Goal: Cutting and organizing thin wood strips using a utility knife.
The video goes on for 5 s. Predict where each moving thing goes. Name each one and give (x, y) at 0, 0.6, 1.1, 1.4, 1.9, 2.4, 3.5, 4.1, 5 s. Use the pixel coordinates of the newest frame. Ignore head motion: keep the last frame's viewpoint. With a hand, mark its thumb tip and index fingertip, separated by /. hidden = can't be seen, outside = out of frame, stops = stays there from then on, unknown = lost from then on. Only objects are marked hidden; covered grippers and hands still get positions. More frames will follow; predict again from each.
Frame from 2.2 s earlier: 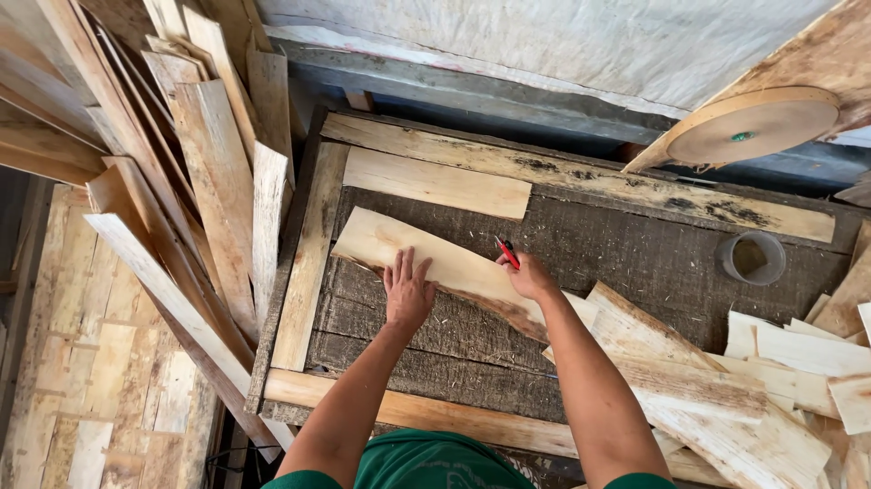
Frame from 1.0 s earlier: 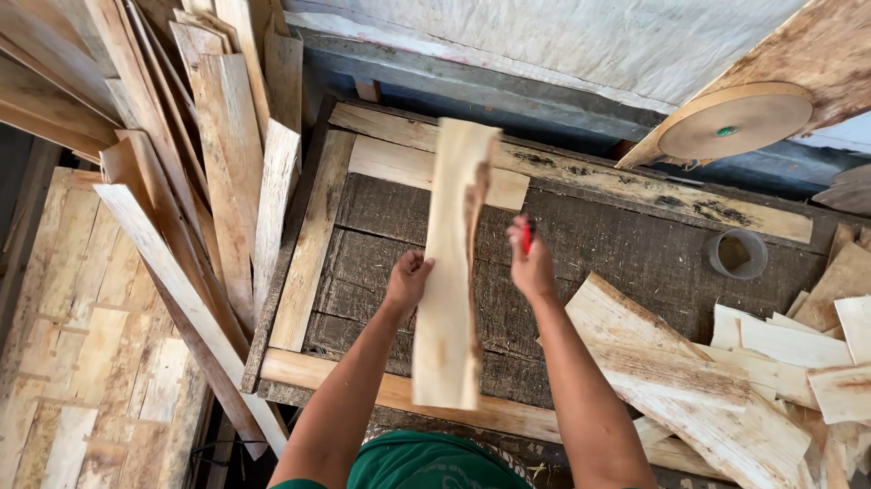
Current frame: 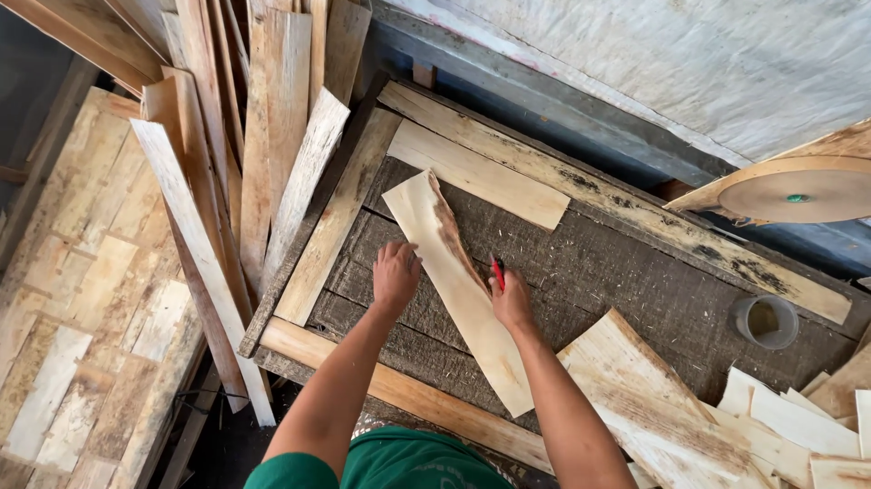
red utility knife: (498, 273) (463, 230) (445, 194) (425, 193) (417, 192) (414, 195) (427, 220) (439, 243) (478, 311)
left hand: (420, 260)/(415, 247) (419, 237)/(416, 208) (417, 234)/(410, 204) stops
right hand: (490, 279)/(493, 272) (462, 241)/(465, 233) (451, 212)/(454, 184) (435, 213)/(432, 181) (429, 213)/(421, 179) (426, 214)/(419, 182) (442, 243)/(434, 208) (451, 267)/(445, 231) (492, 333)/(487, 297)

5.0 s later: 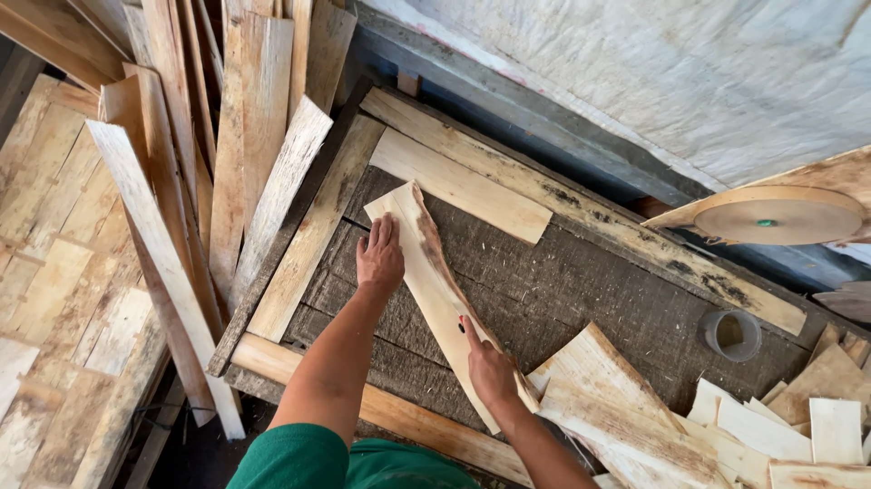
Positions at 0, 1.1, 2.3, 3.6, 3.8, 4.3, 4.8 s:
red utility knife: (463, 325) (437, 259) (460, 337) (464, 308) (491, 315) (520, 403) (503, 462)
pale wood strip with a knot: (435, 307) (415, 242) (414, 237) (415, 240) (415, 242) (423, 244) (423, 244)
bark-edged wood offcut: hidden hidden hidden (425, 212) (435, 225) (404, 386) (406, 482)
left hand: (398, 248)/(393, 217) (421, 268)/(426, 226) (411, 256)/(426, 223) (434, 306)/(434, 269) (436, 308)/(437, 271) (465, 359)/(453, 349) (445, 482)/(440, 475)
right hand: (476, 347)/(471, 311) (442, 284)/(446, 249) (463, 364)/(471, 328) (466, 319)/(474, 314) (489, 322)/(491, 323) (514, 413)/(513, 401) outside/(503, 482)

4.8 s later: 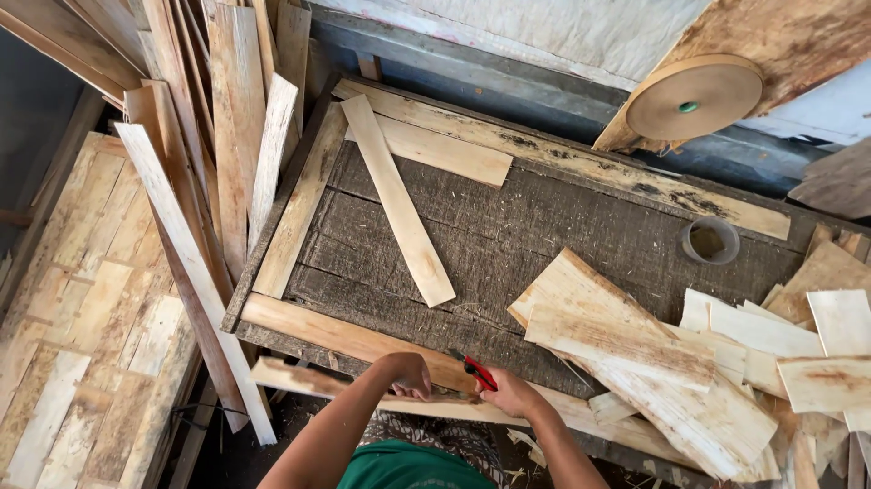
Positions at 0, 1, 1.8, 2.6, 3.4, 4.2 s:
red utility knife: (478, 372) (471, 300) (490, 284) (470, 256) (439, 222) (457, 187)
pale wood strip with a knot: (396, 200) (396, 200) (412, 212) (411, 220) (424, 209) (438, 184)
left hand: (428, 399)/(424, 396) (394, 327)/(385, 300) (388, 258)/(381, 259) (380, 224)/(376, 207) (389, 213)/(389, 187) (395, 196)/(392, 165)
right hand: (481, 398)/(480, 391) (443, 309)/(451, 312) (477, 299)/(480, 288) (463, 262)/(475, 248) (445, 236)/(456, 221) (464, 205)/(474, 183)

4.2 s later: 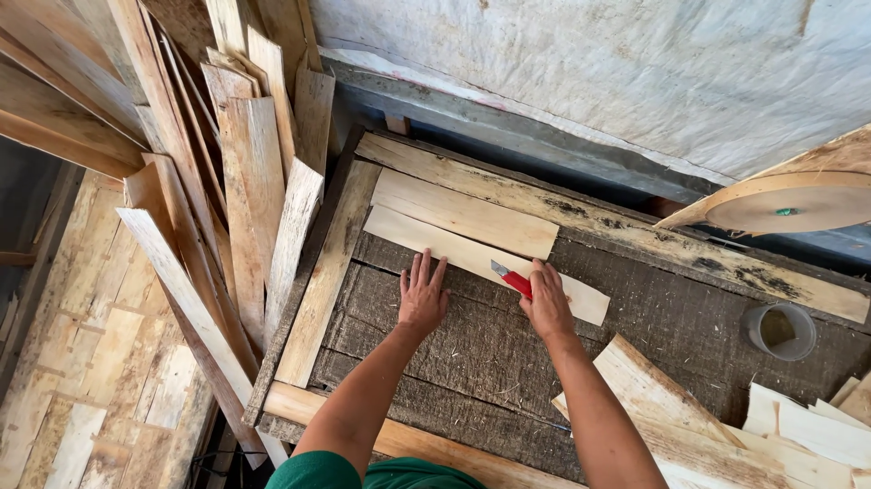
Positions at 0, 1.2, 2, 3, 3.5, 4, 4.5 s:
red utility knife: (514, 280) (522, 282) (522, 280) (522, 292) (523, 289) (549, 286) (576, 295)
left hand: (445, 290)/(443, 255) (456, 285)/(450, 250) (455, 285)/(449, 249) (482, 285)/(482, 252) (487, 284)/(488, 252) (480, 272)/(485, 257) (485, 271)/(482, 251)
right hand: (522, 300)/(534, 277) (525, 296)/(540, 284) (525, 295)/(541, 283) (532, 310)/(543, 280) (534, 307)/(542, 277) (545, 304)/(555, 277) (567, 303)/(572, 287)

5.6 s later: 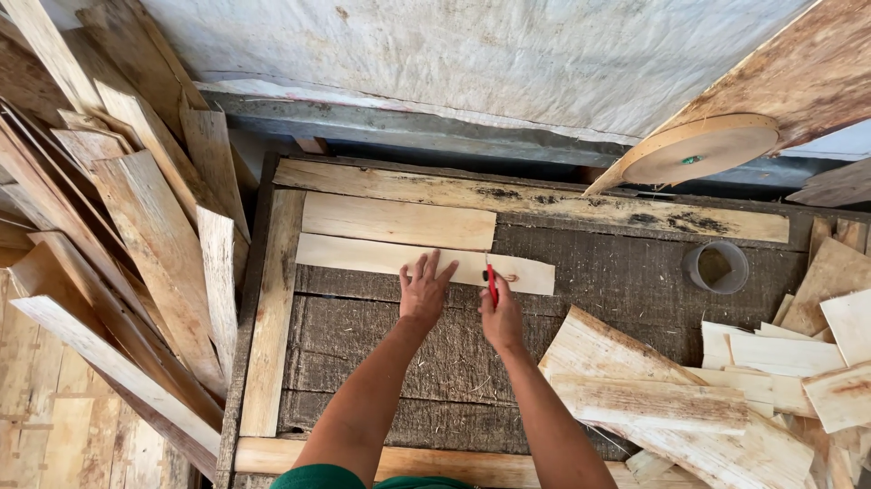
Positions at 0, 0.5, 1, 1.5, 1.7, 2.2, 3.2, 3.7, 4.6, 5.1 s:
red utility knife: (491, 283) (474, 281) (496, 281) (492, 279) (491, 277) (490, 278) (496, 308) (494, 279) (489, 299) (496, 291)
left hand: (435, 293)/(454, 260) (430, 290)/(449, 261) (450, 281)/(448, 262) (460, 284)/(468, 251) stops
right hand: (485, 289)/(491, 272) (471, 295)/(477, 274) (493, 297)/(508, 265) (487, 299)/(504, 264) (488, 298)/(505, 264) (484, 297)/(503, 263) (491, 326)/(509, 294) (490, 297)/(508, 262) (484, 319)/(503, 284) (493, 309)/(510, 279)

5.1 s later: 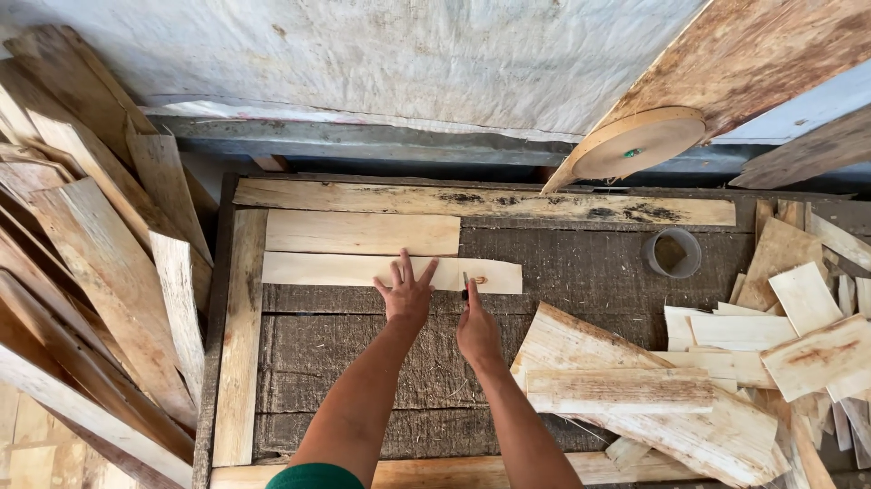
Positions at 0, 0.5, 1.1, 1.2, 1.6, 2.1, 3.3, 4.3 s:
red utility knife: (465, 291) (463, 279) (463, 279) (462, 279) (461, 280) (461, 295) (534, 265) (465, 280)
right hand: (464, 309)/(477, 278) (460, 292)/(473, 261) (460, 294)/(474, 262) (460, 294)/(474, 262) (461, 292)/(473, 260) (460, 314)/(471, 278) (513, 274)/(529, 277) (463, 291)/(473, 282)

